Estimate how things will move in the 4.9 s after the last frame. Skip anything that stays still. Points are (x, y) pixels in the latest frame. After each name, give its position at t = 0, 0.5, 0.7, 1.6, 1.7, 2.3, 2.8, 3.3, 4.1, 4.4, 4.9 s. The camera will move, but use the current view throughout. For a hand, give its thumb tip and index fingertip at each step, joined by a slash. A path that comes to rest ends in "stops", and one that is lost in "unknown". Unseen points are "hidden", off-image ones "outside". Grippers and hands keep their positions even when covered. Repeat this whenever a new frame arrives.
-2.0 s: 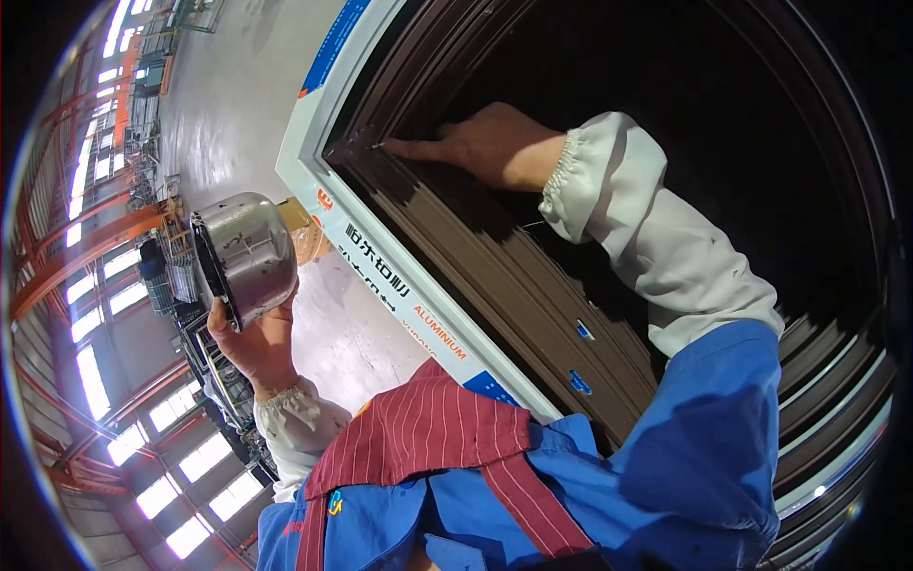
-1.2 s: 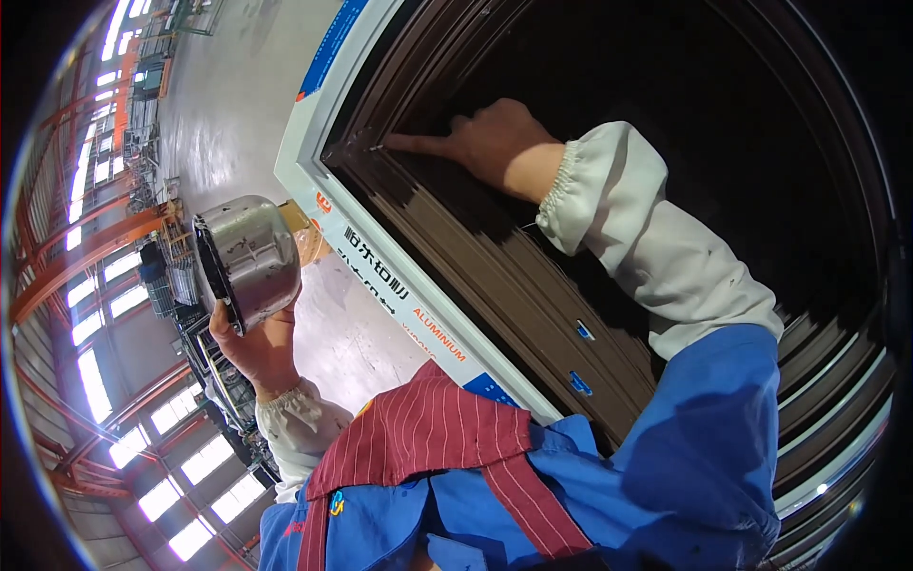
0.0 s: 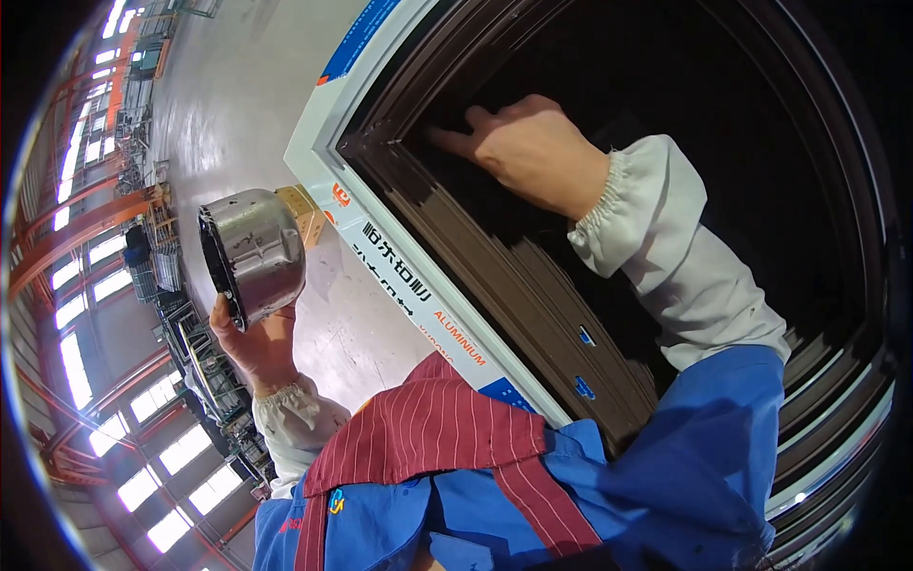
steel cup with black interior: (253, 256) (253, 258) (253, 259) (246, 257) (255, 243) (291, 200) (258, 161) (315, 4) hidden hidden hidden
right hand: (487, 143)/(432, 127) (493, 125)/(436, 117) (510, 132)/(441, 109) (677, 99)/(623, 50) (687, 80)/outside (457, 217)/(366, 134) (453, 148)/(488, 19) (441, 46)/outside unknown

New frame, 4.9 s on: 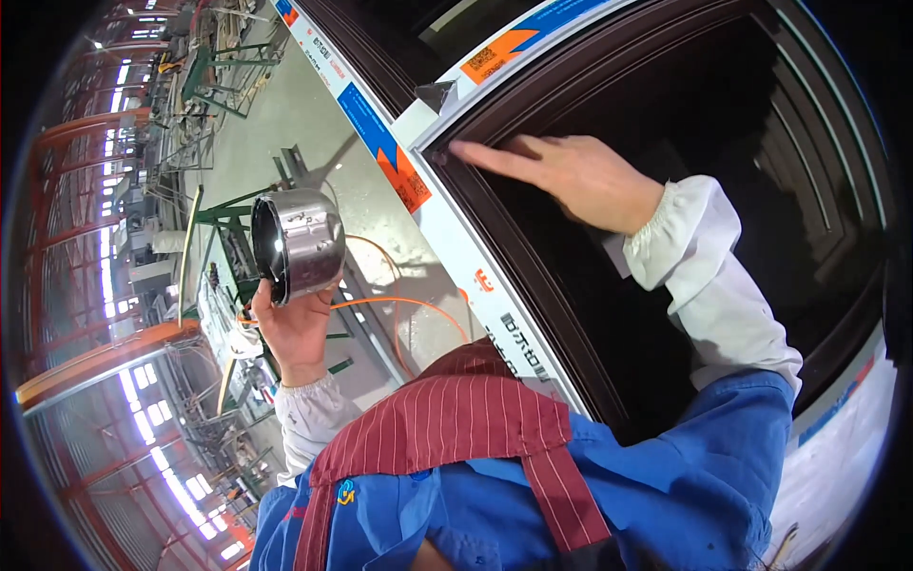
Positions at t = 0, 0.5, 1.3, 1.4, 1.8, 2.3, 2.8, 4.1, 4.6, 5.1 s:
steel cup with black interior: (298, 244) (303, 246) (304, 256) (307, 254) (307, 259) (304, 264) (307, 268) (320, 268) stops
left hand: (259, 286)/(280, 245) (262, 284)/(282, 243) (263, 293)/(282, 251) (264, 294)/(283, 252) (265, 297)/(285, 255) (264, 301)/(284, 261) (266, 306)/(284, 265) (275, 302)/(296, 261) stops
right hand: (550, 176)/(466, 147) (515, 200)/(430, 162) (512, 175)/(432, 148) (512, 187)/(429, 157) (521, 185)/(454, 153) (508, 194)/(452, 152) (526, 179)/(468, 141) (538, 151)/(487, 134) (533, 158)/(487, 129) (523, 192)/(457, 160)

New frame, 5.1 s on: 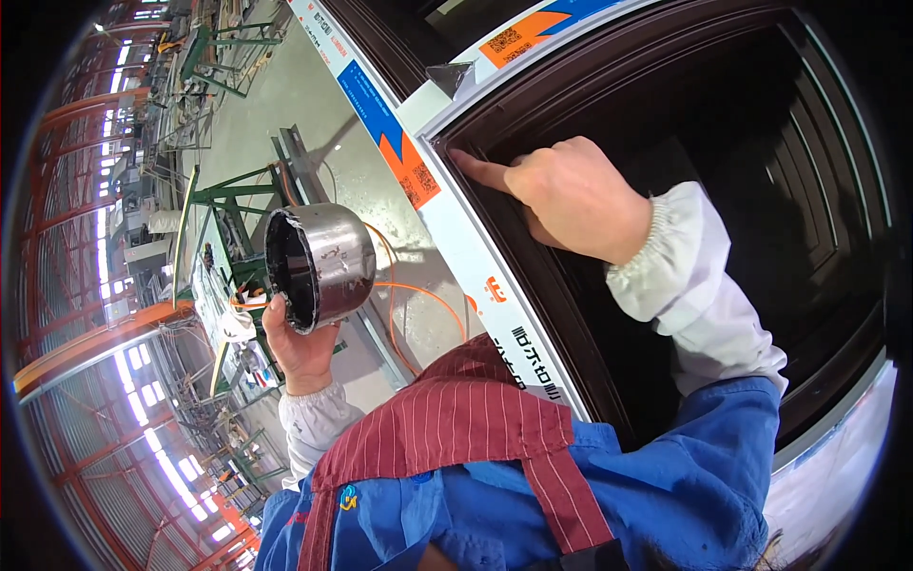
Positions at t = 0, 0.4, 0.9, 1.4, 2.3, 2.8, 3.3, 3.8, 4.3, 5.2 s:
steel cup with black interior: (321, 266) (328, 257) (347, 248) (318, 227) (307, 229) (311, 232) (310, 231) (312, 235) (315, 237) (315, 243)
left hand: (273, 299)/(294, 253) (279, 294)/(301, 242) (311, 287)/(303, 229) (262, 278)/(297, 221) (263, 272)/(282, 223) (266, 272)/(285, 222) (266, 268)/(286, 221) (267, 271)/(290, 226) (269, 274)/(292, 229) (269, 277)/(294, 237)
right hand: (539, 191)/(470, 152) (589, 138)/(501, 130) (378, 260)/(380, 250) (629, 188)/(586, 176) (527, 200)/(471, 149) (537, 174)/(482, 140) (540, 184)/(484, 156) (525, 173)/(475, 145) (528, 170)/(489, 145) (530, 171)/(489, 140)

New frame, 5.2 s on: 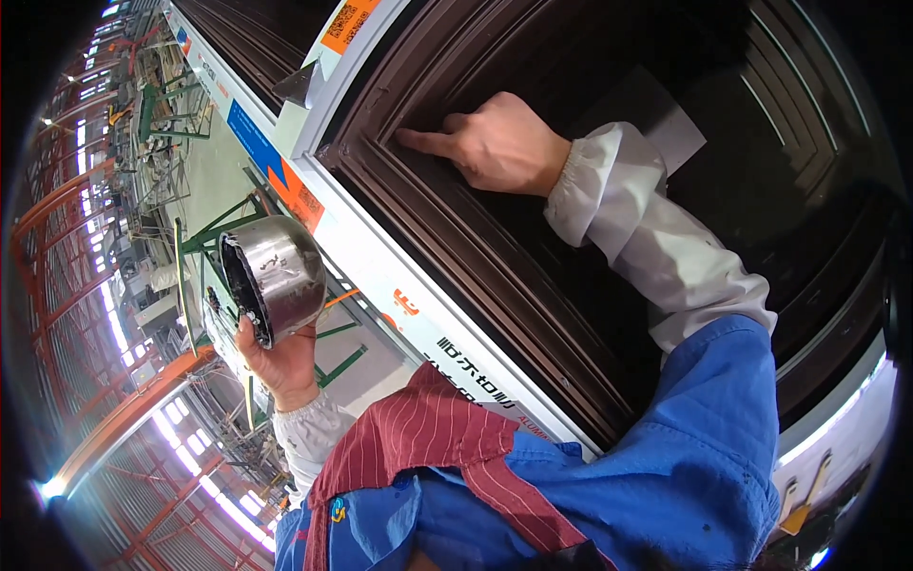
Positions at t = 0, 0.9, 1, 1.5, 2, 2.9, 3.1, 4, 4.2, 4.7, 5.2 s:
steel cup with black interior: (272, 278) (280, 265) (271, 263) (180, 255) (158, 158) outside outside (767, 14) outside (752, 9) (793, 77)
left hand: (238, 324)/(253, 278) (243, 314)/(262, 262) (237, 309)/(247, 255) (150, 275)/(164, 200) (89, 204)/(102, 104) unknown
right hand: (459, 146)/(404, 129) (414, 70)/(348, 60) (320, 153)/(257, 135) (155, 282)/(202, 199) (126, 214)/(162, 98) (190, 8)/outside outside (780, 70)/(787, 70) (775, 56)/(774, 59) (771, 55)/(765, 56) (803, 134)/(803, 111)

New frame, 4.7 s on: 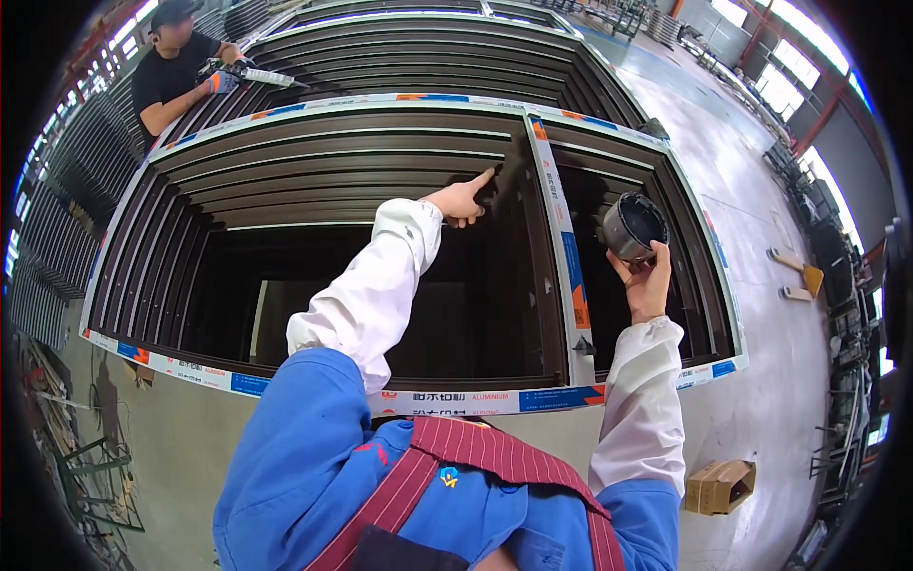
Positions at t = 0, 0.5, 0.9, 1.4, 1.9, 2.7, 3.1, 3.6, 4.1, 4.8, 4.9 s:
steel cup with black interior: (635, 228) (647, 234) (642, 240) (638, 240) (631, 225) (617, 219) (621, 215) (658, 245) (670, 264) stops
left hand: (478, 213)/(489, 171) (502, 211)/(509, 165) (511, 202)/(510, 157) (527, 177)/(524, 138) (511, 175)/(509, 134) (458, 274)/(471, 199) (451, 350)/(390, 286) (589, 365)/(566, 327) (652, 334)/(653, 284) stops
right hand: (653, 241)/(641, 237) (665, 248)/(653, 238) (663, 252)/(648, 247) (659, 249)/(648, 240) (655, 232)/(638, 229) (645, 226)/(627, 219) (652, 223)/(631, 214) (686, 251)/(664, 245) (687, 269)/(672, 267) stops

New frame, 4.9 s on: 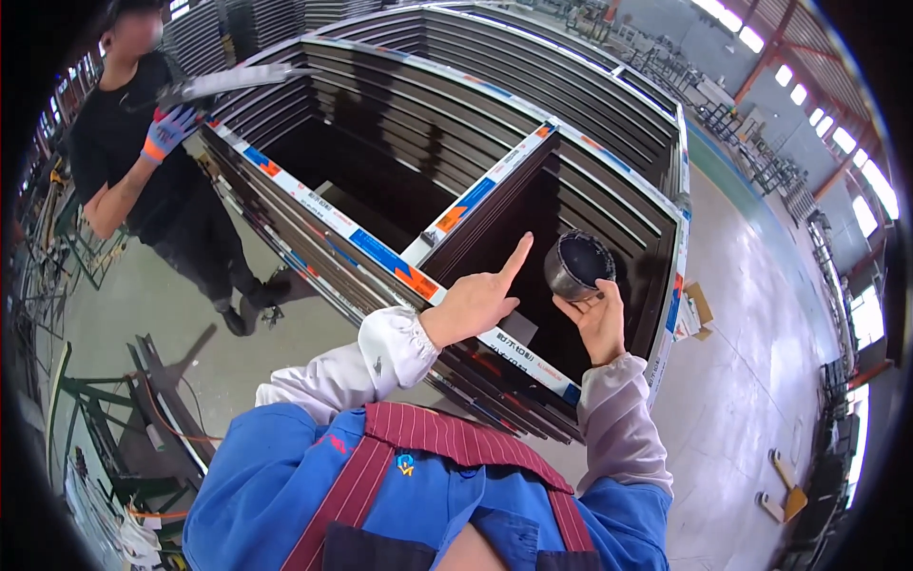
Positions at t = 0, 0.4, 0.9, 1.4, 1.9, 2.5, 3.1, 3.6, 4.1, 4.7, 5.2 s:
steel cup with black interior: (579, 267) (594, 267) (603, 268) (601, 267) (597, 266) (596, 264) (595, 264) (583, 265) stops
left hand: (512, 305)/(523, 234) (514, 306)/(523, 236) (515, 306)/(523, 238) (514, 307)/(521, 237) (514, 304)/(521, 234) (513, 306)/(521, 235) (512, 305)/(524, 236) (521, 286)/(555, 237) (541, 286)/(552, 274) (545, 294)/(544, 285) (540, 287)/(545, 285)
right hand: (600, 282)/(588, 275) (612, 282)/(598, 269) (624, 283)/(608, 272) (621, 282)/(607, 270) (618, 282)/(604, 269) (617, 280)/(601, 268) (614, 278)/(600, 266) (603, 278)/(593, 271) (592, 279)/(573, 276) (598, 280)/(576, 276) (599, 293)/(576, 289)

